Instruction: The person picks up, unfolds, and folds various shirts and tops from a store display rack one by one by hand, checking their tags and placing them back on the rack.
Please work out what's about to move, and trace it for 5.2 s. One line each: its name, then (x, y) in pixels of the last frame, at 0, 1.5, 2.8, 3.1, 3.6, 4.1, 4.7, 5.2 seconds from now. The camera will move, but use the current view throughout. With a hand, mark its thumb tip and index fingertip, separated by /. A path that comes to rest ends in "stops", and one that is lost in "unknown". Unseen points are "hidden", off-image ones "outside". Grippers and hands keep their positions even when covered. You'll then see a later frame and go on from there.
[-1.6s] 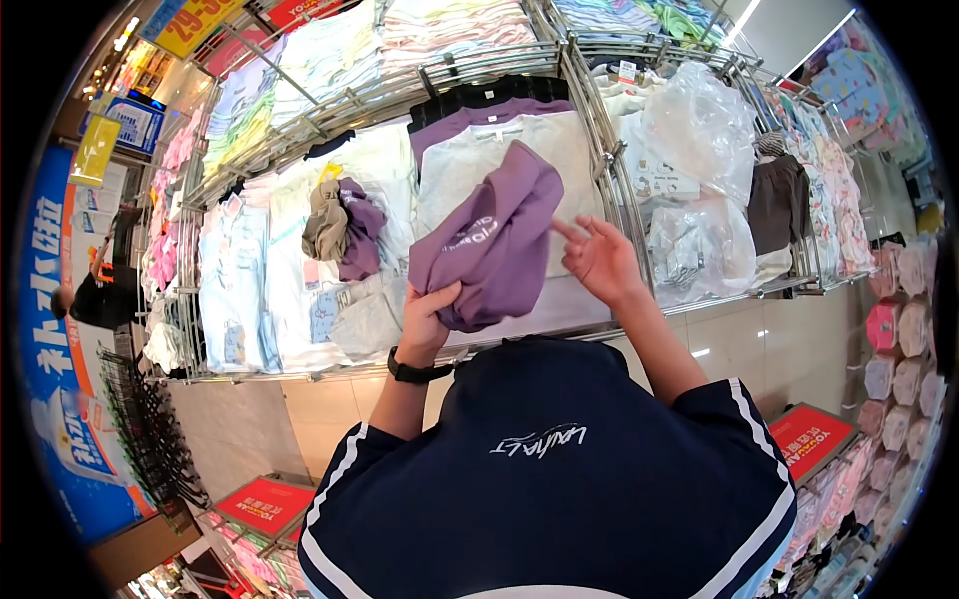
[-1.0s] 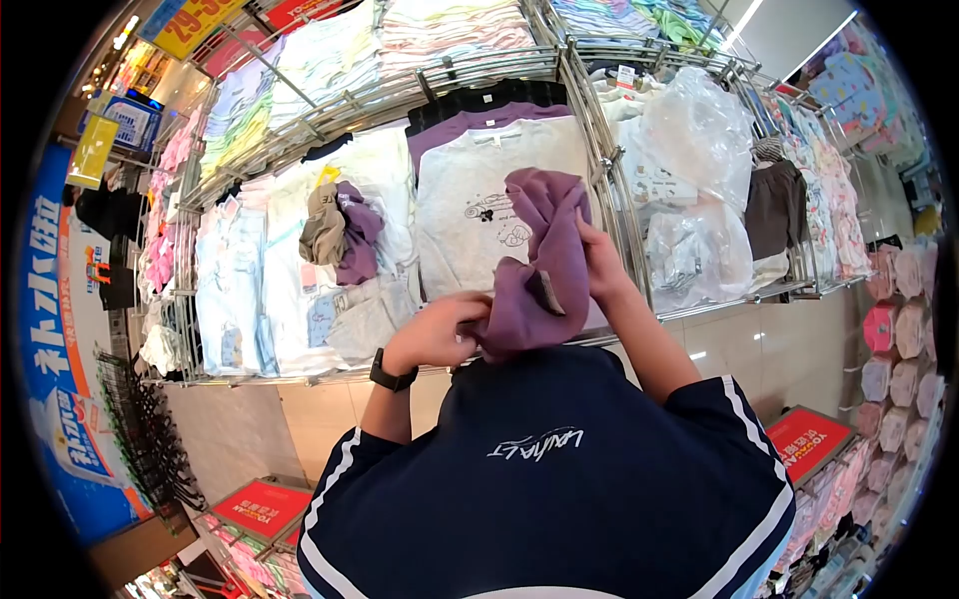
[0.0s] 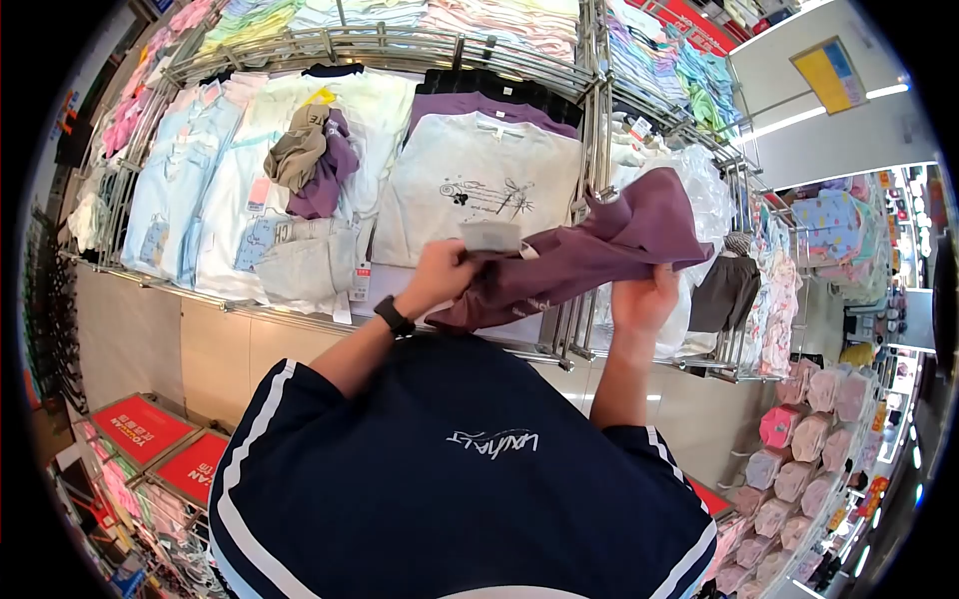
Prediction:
purple shirt with white lettering: (577, 258) (502, 272) (498, 278) (501, 275) (501, 275) (492, 284) (459, 267) (479, 289)
left hand: (479, 262)/(489, 254) (445, 250)/(464, 229) (459, 247)/(431, 261) (453, 245)/(450, 246) (460, 244)/(467, 247) (486, 282)/(508, 253) (455, 231)/(469, 207) (486, 240)/(479, 257)
right hand: (671, 255)/(666, 223) (573, 261)/(571, 260) (582, 258)/(578, 262) (589, 254)/(584, 263) (587, 256)/(584, 261) (538, 281)/(529, 265) (543, 267)/(546, 270) (590, 251)/(585, 234)

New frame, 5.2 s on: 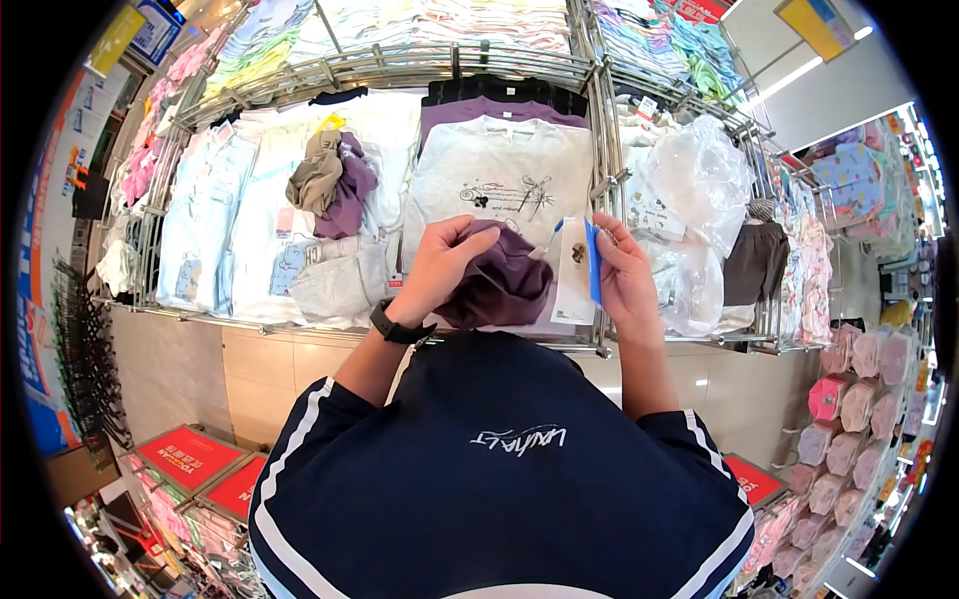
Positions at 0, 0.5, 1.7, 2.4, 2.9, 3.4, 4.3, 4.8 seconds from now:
purple shirt with white lettering: (499, 280) (494, 273) (512, 271) (471, 240) (547, 244) (424, 247) (451, 263) (313, 187)
left hand: (498, 231)/(495, 249) (504, 222)/(508, 223) (455, 255)/(460, 247) (451, 214)/(472, 185) (507, 255)/(506, 203) (449, 207)/(450, 172) (453, 284)/(448, 254) (323, 191)/(293, 175)
right hand: (604, 231)/(597, 215) (548, 229)/(559, 206) (598, 244)/(604, 252) (512, 311)/(513, 294) (609, 238)/(595, 219) (544, 294)/(563, 232) (512, 254)/(507, 239) (533, 282)/(533, 277)

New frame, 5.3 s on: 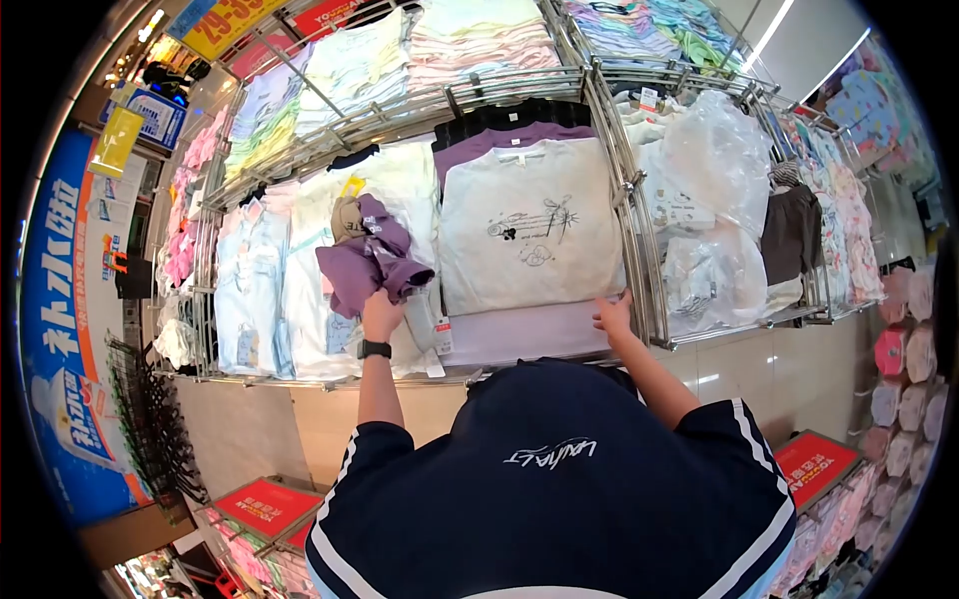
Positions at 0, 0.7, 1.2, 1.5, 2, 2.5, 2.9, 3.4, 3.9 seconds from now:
light grey shirt with bow print: (530, 226) (530, 226) (539, 218) (542, 220) (532, 224) (514, 234) (507, 283) (458, 310) (472, 326)
left hand: (403, 301)/(389, 296) (474, 300)/(445, 291) (454, 302)/(444, 301) (459, 305)/(450, 303) (465, 301)/(457, 299) (461, 281)/(460, 284) (476, 272)/(494, 270) (509, 288)/(521, 278) (551, 316)/(540, 326)
right hand: (597, 298)/(621, 292) (605, 282)/(610, 281) (605, 279)/(610, 277) (602, 268)/(605, 264) (610, 280)/(610, 279) (612, 278)/(612, 278) (629, 260)/(621, 264) (593, 264)/(575, 270) (594, 257)/(573, 256)

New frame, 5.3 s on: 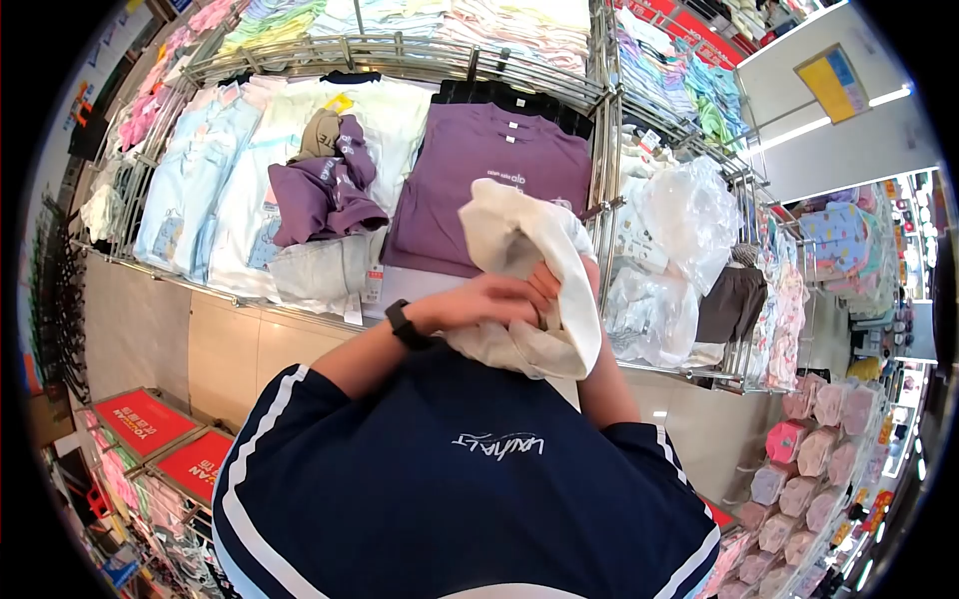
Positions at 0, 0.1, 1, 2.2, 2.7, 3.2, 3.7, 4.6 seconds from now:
light grey shirt with bow print: (536, 262) (540, 275) (510, 262) (523, 257) (479, 239) (528, 256) (535, 269) (506, 241)
left hand: (530, 316)/(542, 317) (483, 249)/(512, 259) (486, 230)/(500, 220) (502, 263)/(513, 244) (517, 326)/(526, 303) (429, 272)/(431, 249) (515, 246)/(513, 242) (514, 269)/(510, 216)
right hand: (571, 261)/(542, 250) (572, 281)/(541, 250) (592, 239)/(562, 222) (592, 242)/(594, 215) (557, 248)/(530, 242) (592, 259)/(588, 231) (566, 284)/(574, 241) (579, 253)/(580, 246)

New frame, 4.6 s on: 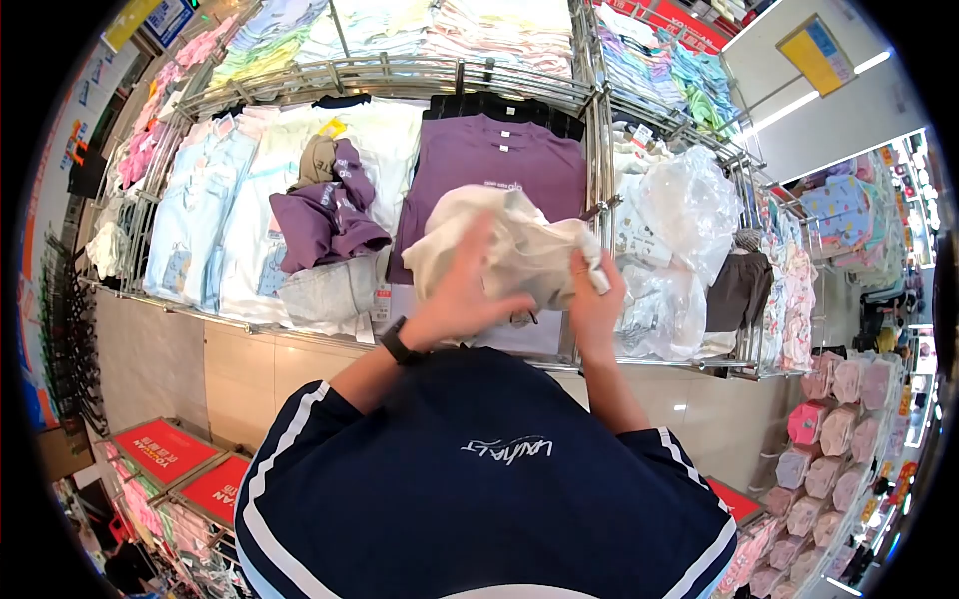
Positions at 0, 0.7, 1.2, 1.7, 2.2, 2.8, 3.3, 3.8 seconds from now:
light grey shirt with bow print: (502, 252) (474, 262) (488, 268) (477, 250) (485, 237) (438, 212) (466, 266) (458, 276)
left hand: (512, 278)/(503, 227) (446, 219)/(464, 210) (515, 266)/(518, 233) (435, 199)/(459, 185) (480, 220)/(496, 195) (376, 114)/(413, 102) (459, 209)/(486, 208) (406, 212)/(447, 206)
right hand: (574, 257)/(575, 250) (521, 283)/(514, 256) (545, 255)/(537, 237) (534, 278)/(524, 270) (562, 233)/(562, 194) (512, 278)/(502, 282) (470, 292)/(468, 275) (447, 301)/(440, 276)

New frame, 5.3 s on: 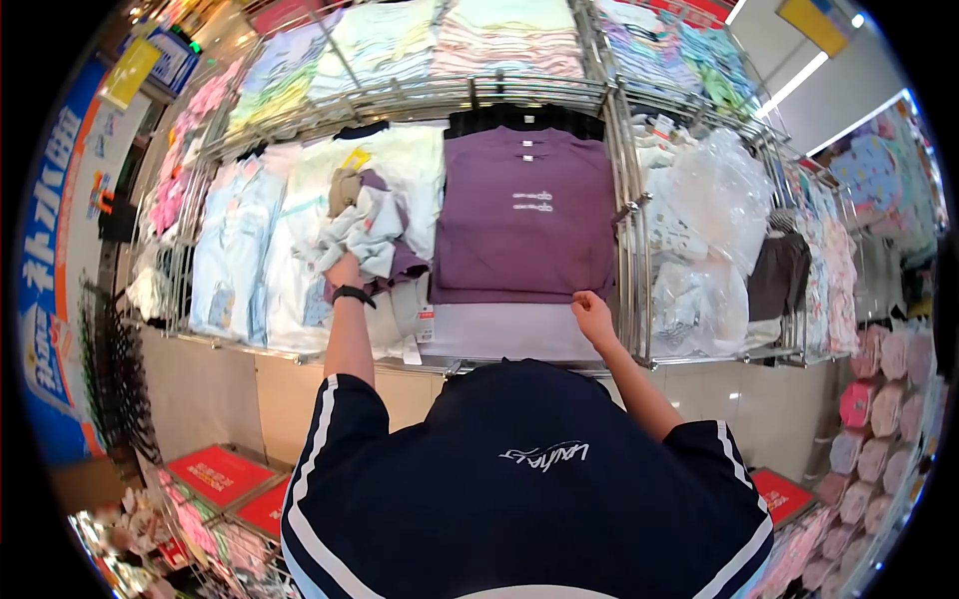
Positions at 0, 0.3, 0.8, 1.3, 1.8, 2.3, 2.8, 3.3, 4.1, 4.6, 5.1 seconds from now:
purple shirt with white lettering: (527, 214) (527, 214) (517, 220) (528, 242) (586, 283) (573, 292) (602, 306) (559, 313) (598, 311) (608, 309) (598, 312)
left hand: (350, 243)/(337, 238) (346, 242)/(313, 276) (450, 286)/(420, 264) (487, 272)/(464, 276) (537, 288)/(547, 285) (479, 246)/(496, 240) (543, 306)/(546, 295) (502, 262)/(517, 259) (513, 282)/(521, 271) (535, 293)/(540, 278) (536, 322)/(540, 290)
right hand: (574, 303)/(575, 297) (591, 297)/(597, 291) (581, 267)/(590, 262) (602, 226)/(598, 224) (607, 275)/(587, 270) (607, 261)/(589, 254) (608, 249)/(585, 244) (585, 277)/(558, 275) (606, 285)/(580, 273) (576, 271)/(553, 270) (566, 276)/(550, 273)

